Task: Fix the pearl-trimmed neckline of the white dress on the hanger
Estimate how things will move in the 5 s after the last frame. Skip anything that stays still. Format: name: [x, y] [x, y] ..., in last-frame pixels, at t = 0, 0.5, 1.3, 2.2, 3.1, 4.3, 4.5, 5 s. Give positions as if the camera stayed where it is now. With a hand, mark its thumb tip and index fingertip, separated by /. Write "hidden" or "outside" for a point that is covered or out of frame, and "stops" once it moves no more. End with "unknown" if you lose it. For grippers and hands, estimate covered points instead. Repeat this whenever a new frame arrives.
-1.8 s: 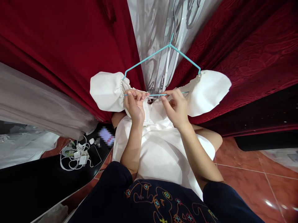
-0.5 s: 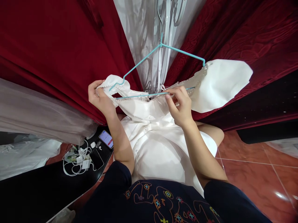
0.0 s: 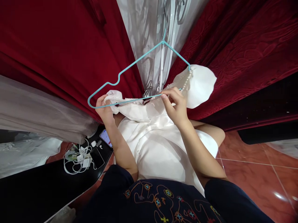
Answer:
left hand: [110, 98]/[108, 97] [149, 101]/[152, 95] [138, 95]/[143, 96] [146, 96]/[150, 97] [103, 92]/[101, 92] [120, 76]/[123, 75] [129, 81]/[133, 80] [139, 88]/[148, 91]
right hand: [162, 95]/[159, 97] [163, 94]/[160, 95] [199, 76]/[191, 73] [176, 102]/[173, 94] [173, 95]/[171, 93] [172, 95]/[169, 93] [171, 94]/[169, 93] [169, 97]/[167, 93]

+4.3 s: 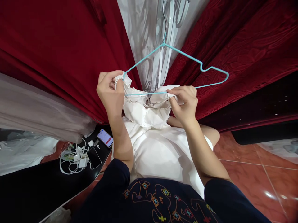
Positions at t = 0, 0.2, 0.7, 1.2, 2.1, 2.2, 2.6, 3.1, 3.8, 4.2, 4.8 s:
light blue wire hanger: [163, 45] [162, 45] [162, 45] [160, 44] stops
left hand: [120, 76]/[122, 74] [128, 80]/[132, 80] [138, 88]/[146, 91] [130, 85]/[137, 99] [127, 86]/[135, 99] stops
right hand: [169, 95]/[167, 94] [169, 94]/[167, 93] [167, 97]/[165, 93] [184, 100]/[186, 102] [215, 75]/[225, 78] [214, 73]/[221, 73] [206, 83]/[211, 83] [194, 81]/[200, 80] [196, 89]/[205, 82] [212, 87]/[214, 96] [203, 79]/[202, 75]

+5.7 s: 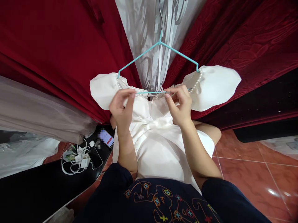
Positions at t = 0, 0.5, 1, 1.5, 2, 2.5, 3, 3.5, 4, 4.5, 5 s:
left hand: [133, 92]/[135, 93] [115, 85]/[119, 75] [97, 95]/[95, 89] [138, 101]/[136, 94] [144, 96]/[142, 93] [140, 95]/[139, 93] [139, 96]/[138, 94] [141, 94]/[138, 93] [144, 96]/[142, 95] [112, 97]/[111, 97] [102, 85]/[99, 84]
right hand: [166, 94]/[164, 93] [168, 94]/[166, 93] [169, 92]/[168, 93] [164, 93]/[163, 94] [166, 90]/[167, 89] [191, 76]/[193, 73] [215, 75]/[212, 71] [198, 99]/[202, 99] [172, 97]/[169, 94] [179, 93]/[176, 93] [179, 93]/[177, 92]

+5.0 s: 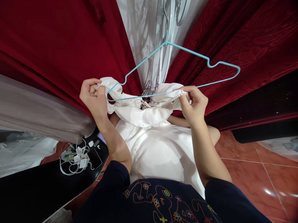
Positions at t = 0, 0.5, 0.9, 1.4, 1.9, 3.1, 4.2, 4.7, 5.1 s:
white dress with pearl-trimmed neckline: [156, 135] [157, 134] [155, 133] [159, 132] [157, 131] [156, 129] [160, 131] [157, 128] [159, 128]
left hand: [102, 84]/[100, 84] [128, 83]/[127, 81] [139, 94]/[144, 100] [135, 93]/[139, 101] [132, 94]/[136, 102] [130, 92]/[135, 100] [148, 99]/[151, 98] [131, 86]/[125, 75] [106, 86]/[107, 80]
right hand: [180, 93]/[177, 93] [181, 93]/[178, 93] [175, 93]/[173, 94] [173, 96]/[171, 96] [183, 100]/[191, 90] [197, 69]/[207, 71] [161, 89]/[167, 96] [162, 89]/[168, 95] [165, 87]/[172, 94]

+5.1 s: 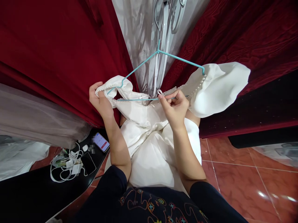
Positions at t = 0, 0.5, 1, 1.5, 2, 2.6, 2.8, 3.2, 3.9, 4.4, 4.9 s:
left hand: [100, 90]/[101, 84] [107, 86]/[108, 86] [110, 100]/[112, 98] [136, 101]/[134, 99] [131, 99]/[130, 99] [130, 100]/[127, 99] [132, 99]/[130, 99] [134, 100]/[132, 99] [96, 96]/[94, 93] [115, 83]/[115, 79] [126, 97]/[128, 98]
right hand: [161, 94]/[168, 101] [160, 95]/[168, 102] [157, 96]/[165, 102] [154, 94]/[162, 100] [180, 94]/[209, 79] [220, 90]/[215, 86] [195, 105]/[195, 102] [165, 102]/[162, 99] [168, 103]/[165, 100] [167, 103]/[165, 100] [169, 101]/[166, 99]

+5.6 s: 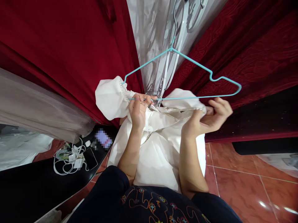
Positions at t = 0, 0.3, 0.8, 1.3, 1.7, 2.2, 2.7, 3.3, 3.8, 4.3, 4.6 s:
left hand: [137, 93]/[141, 102] [135, 93]/[138, 102] [135, 91]/[138, 101] [135, 91]/[139, 101] [138, 93]/[143, 101] [133, 102]/[137, 101] [125, 90]/[122, 81] [105, 91]/[106, 89] [145, 97]/[149, 97] [143, 97]/[147, 97] [142, 97]/[145, 97]
right hand: [198, 108]/[207, 102] [245, 96]/[251, 97] [220, 83]/[227, 81] [205, 91]/[206, 95] [163, 101]/[163, 99] [166, 102]/[166, 99] [166, 100]/[165, 103] [163, 99]/[165, 102] [163, 98]/[164, 100] [194, 88]/[206, 73] [228, 80]/[223, 73]

